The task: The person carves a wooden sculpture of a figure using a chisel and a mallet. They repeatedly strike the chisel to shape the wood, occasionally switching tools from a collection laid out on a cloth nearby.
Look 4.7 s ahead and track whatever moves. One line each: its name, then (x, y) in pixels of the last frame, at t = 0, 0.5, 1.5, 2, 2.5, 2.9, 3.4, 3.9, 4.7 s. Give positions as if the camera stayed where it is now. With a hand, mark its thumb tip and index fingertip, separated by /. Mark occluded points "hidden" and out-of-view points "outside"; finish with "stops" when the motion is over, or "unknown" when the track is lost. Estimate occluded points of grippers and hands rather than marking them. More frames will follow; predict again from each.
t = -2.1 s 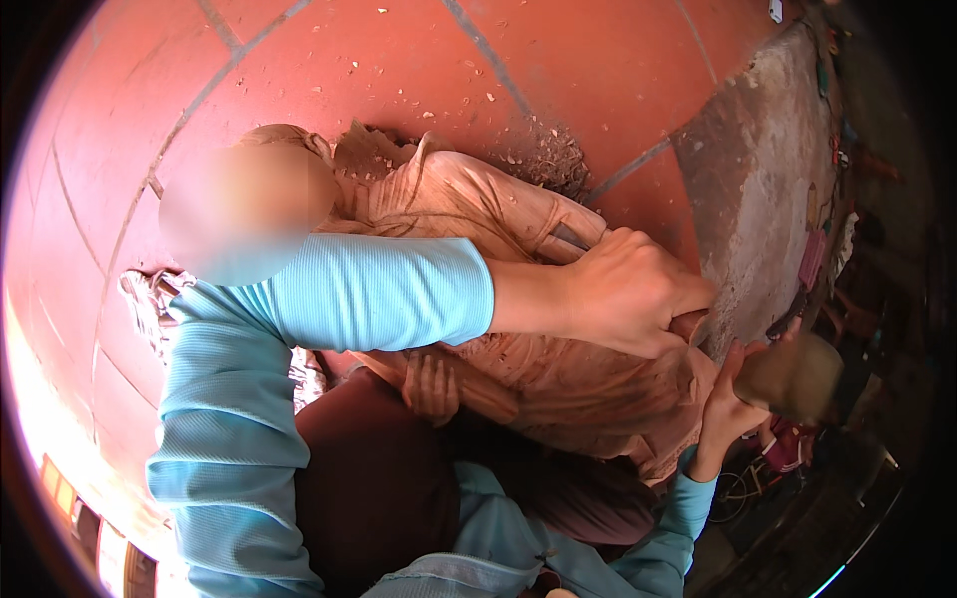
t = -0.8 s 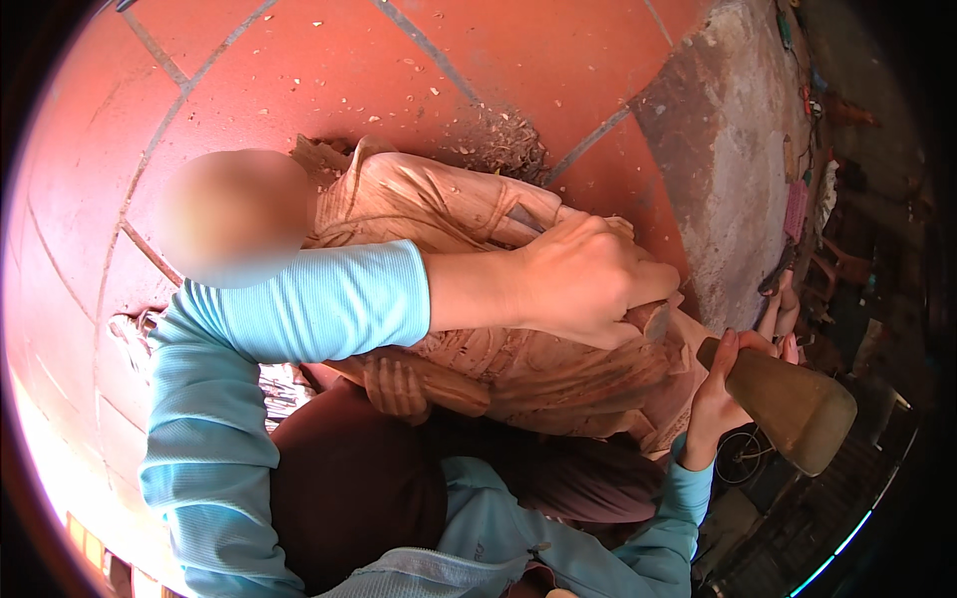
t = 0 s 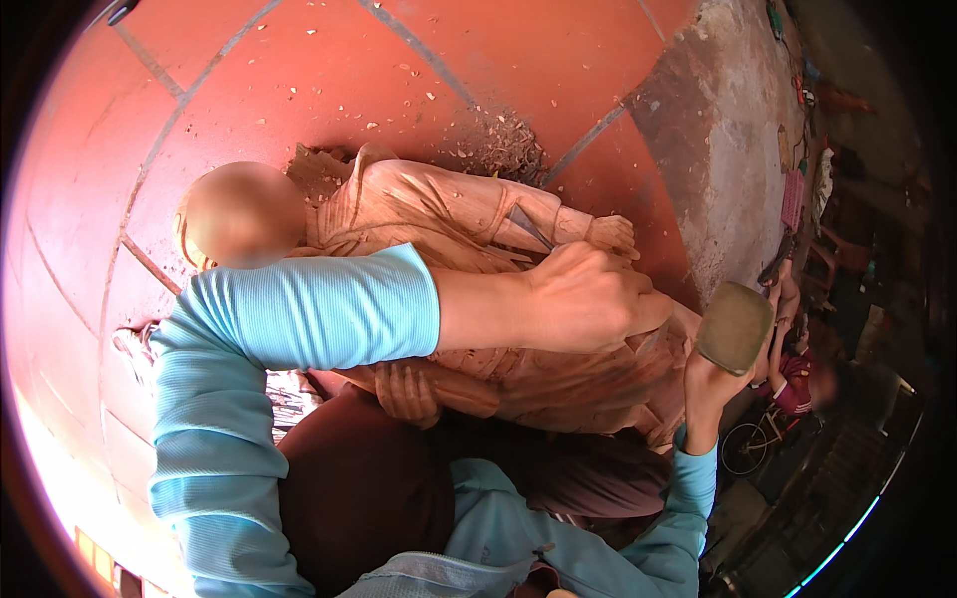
green mallet: (733, 329) (756, 390) (752, 323) (793, 399) (768, 364) (693, 323) (687, 336) (675, 347) (679, 342)
wooden-handled chisel with wide blade: (583, 284) (588, 285) (593, 289) (590, 279) (599, 265) (580, 293) (579, 305) (551, 293) (543, 299)
left hand: (629, 323)/(647, 308) (625, 330)/(647, 314) (635, 335)/(655, 318) (630, 317)/(639, 297) (638, 293)/(642, 278) (625, 319)/(643, 300) (610, 355)/(641, 346) (557, 352)/(590, 340) (548, 366)/(571, 352)
right hand: (698, 321)/(746, 296) (713, 330)/(743, 321) (695, 330)/(746, 302) (731, 325)/(784, 319) (719, 306)/(764, 289) (687, 324)/(732, 294) (681, 265)/(693, 272) (671, 265)/(695, 269) (674, 260)/(684, 266)

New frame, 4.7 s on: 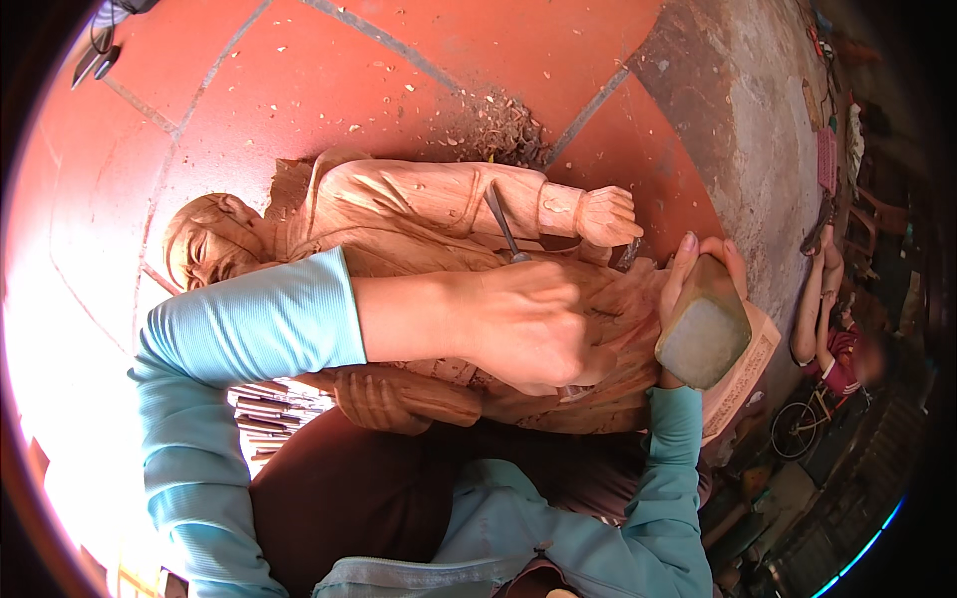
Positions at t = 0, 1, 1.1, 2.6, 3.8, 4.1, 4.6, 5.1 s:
green mallet: (703, 332) (714, 323) (714, 323) (722, 305) (692, 256) (649, 221) (594, 203) (589, 244)
wooden-handled chisel with wide blade: (535, 292) (544, 296) (544, 293) (539, 311) (119, 317) (192, 357) (201, 372) (201, 372)
left hand: (545, 366)/(570, 351) (558, 357)/(583, 346) (559, 354)/(583, 343) (567, 372)/(601, 356) (145, 271)/(144, 318) (198, 347)/(193, 361) (317, 414)/(304, 403) (337, 429)/(325, 422)
right hand: (691, 235)/(704, 241) (688, 233)/(713, 232) (687, 234)/(713, 232) (682, 230)/(717, 225) (672, 232)/(703, 216) (658, 230)/(680, 201) (616, 228)/(634, 193) (615, 251)/(628, 201)

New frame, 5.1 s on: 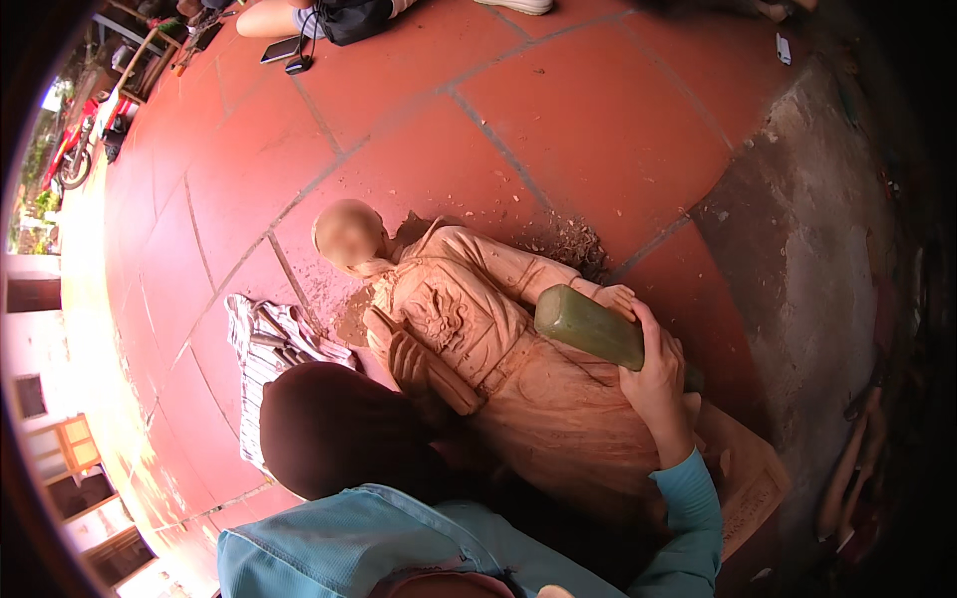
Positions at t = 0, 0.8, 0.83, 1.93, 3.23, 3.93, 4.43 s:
green mallet: (606, 333) (619, 307) (627, 306) (658, 253) stops
left hand: (356, 442)/(349, 433) (364, 443)/(357, 434) (362, 445)/(353, 437) (310, 409)/(303, 409) (331, 452)/(333, 458) stops
right hand: (629, 348)/(637, 301) (631, 332)/(647, 289) (632, 330)/(648, 287) (648, 290)/(668, 248) stops

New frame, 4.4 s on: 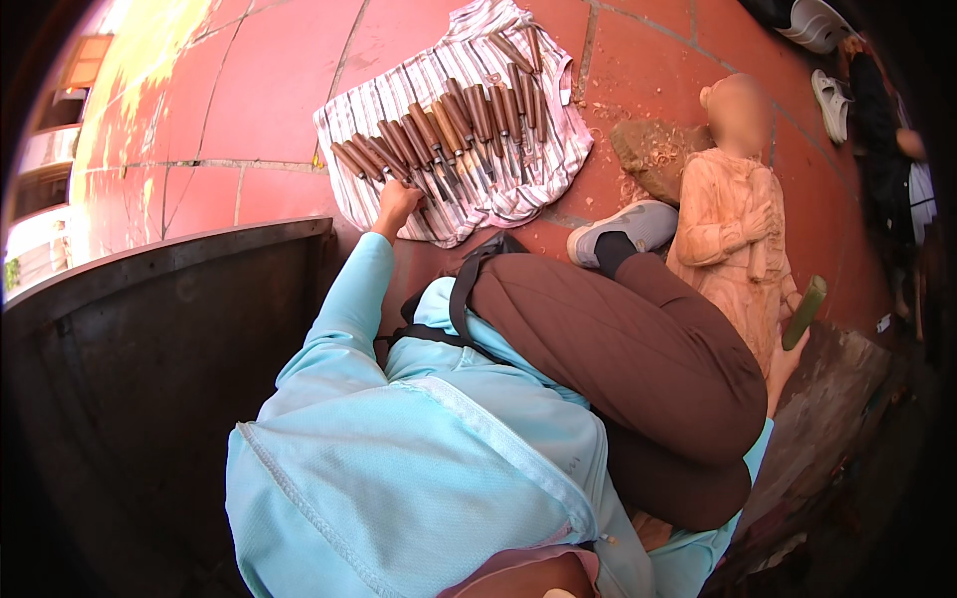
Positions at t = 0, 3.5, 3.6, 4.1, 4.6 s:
dark wooden-handled chisel: (384, 164) (389, 128) (391, 127) (385, 121) (385, 121)
left hand: (420, 191)/(414, 192) (416, 149)/(387, 140) (420, 148)/(387, 139) (433, 124)/(415, 110) (483, 137)/(475, 104)

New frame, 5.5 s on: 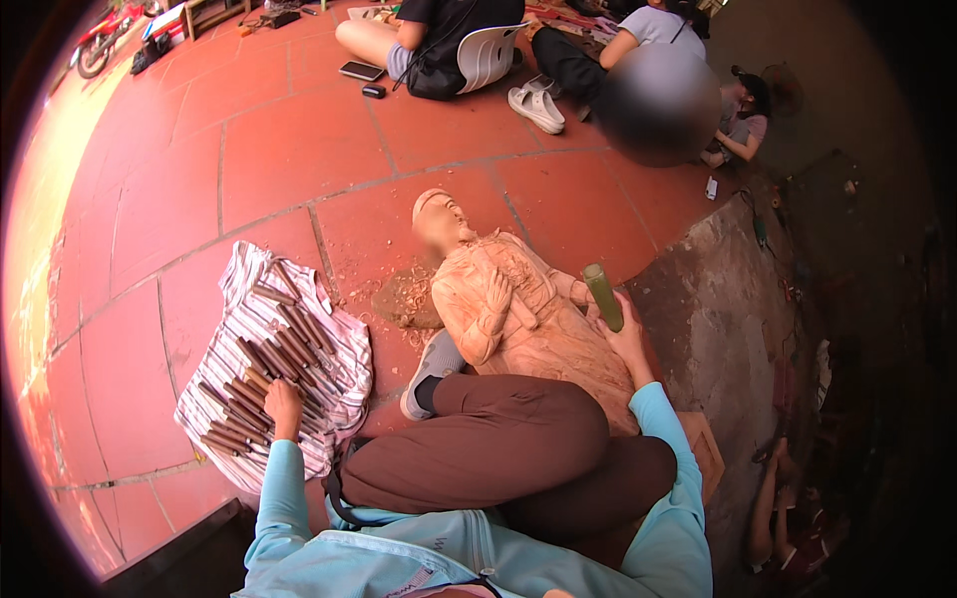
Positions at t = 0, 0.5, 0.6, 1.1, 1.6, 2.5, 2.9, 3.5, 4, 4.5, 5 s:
green mallet: (604, 298) (599, 297) (598, 297) (598, 298) (592, 306) (595, 325) (677, 284) (691, 259) (700, 261) (691, 253) (691, 255)
wooden-handled chisel with narrow blade: (268, 374) (268, 371) (264, 373) (269, 306) (506, 167) (591, 310) (597, 275) (592, 255) (589, 244) (588, 254) (591, 258)
left hand: (292, 385)/(281, 388) (295, 384)/(292, 384) (289, 372)/(290, 372) (305, 322)/(290, 304) (518, 181)/(508, 167) (622, 333)/(629, 318) (640, 293)/(637, 267) (634, 258)/(623, 238) (627, 244)/(616, 226) (628, 257)/(620, 230) (629, 261)/(624, 232)
right hand: (599, 319)/(615, 288) (597, 324)/(612, 293) (595, 321)/(610, 290) (600, 320)/(612, 291) (596, 327)/(611, 295) (608, 325)/(615, 299) (650, 305)/(664, 296) (659, 287)/(672, 285) (670, 275)/(684, 266) (664, 282)/(672, 271) (661, 283)/(669, 281)

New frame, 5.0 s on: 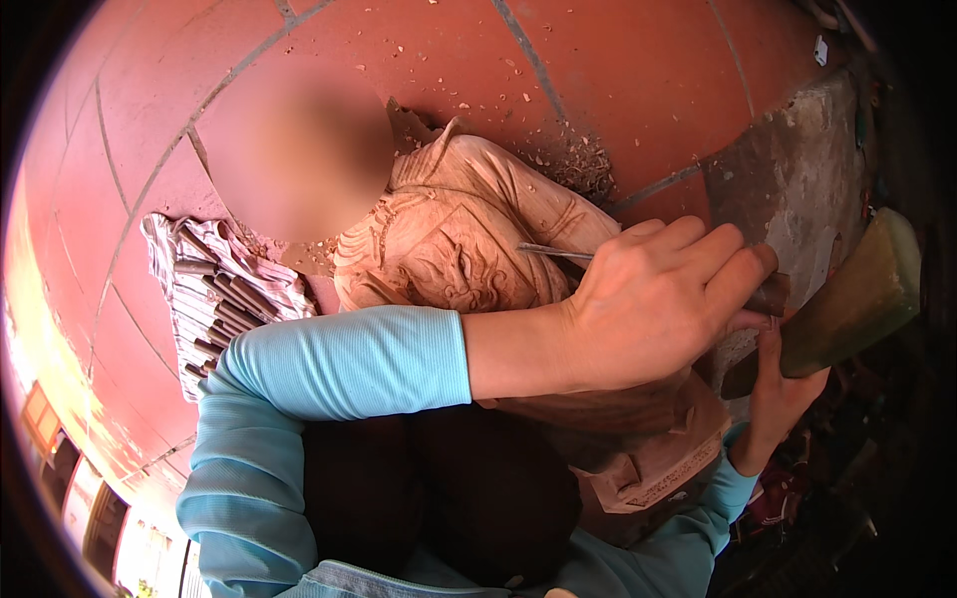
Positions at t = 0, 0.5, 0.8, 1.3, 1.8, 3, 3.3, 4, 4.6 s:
green mallet: (840, 306) (841, 309) (841, 309) (813, 249) (816, 257) (860, 322) (797, 229) (844, 167) (749, 121)
wooden-handled chisel with narrow blade: (658, 274) (656, 266) (656, 266) (657, 229) (656, 230) (651, 279) (658, 286) (556, 242) (556, 170)
left hand: (738, 323)/(762, 255) (742, 317)/(758, 251) (739, 315)/(756, 249) (715, 241)/(744, 189) (722, 248)/(718, 215) (709, 304)/(691, 281) (695, 288)/(666, 285) (609, 202)/(591, 225) (614, 134)/(570, 164)
right hand: (770, 319)/(784, 315) (770, 322)/(783, 314) (769, 320)/(782, 315) (781, 296)/(822, 259) (760, 301)/(787, 271) (769, 321)/(806, 284) (773, 293)/(822, 245) (806, 266)/(857, 185) (793, 196)/(815, 112)

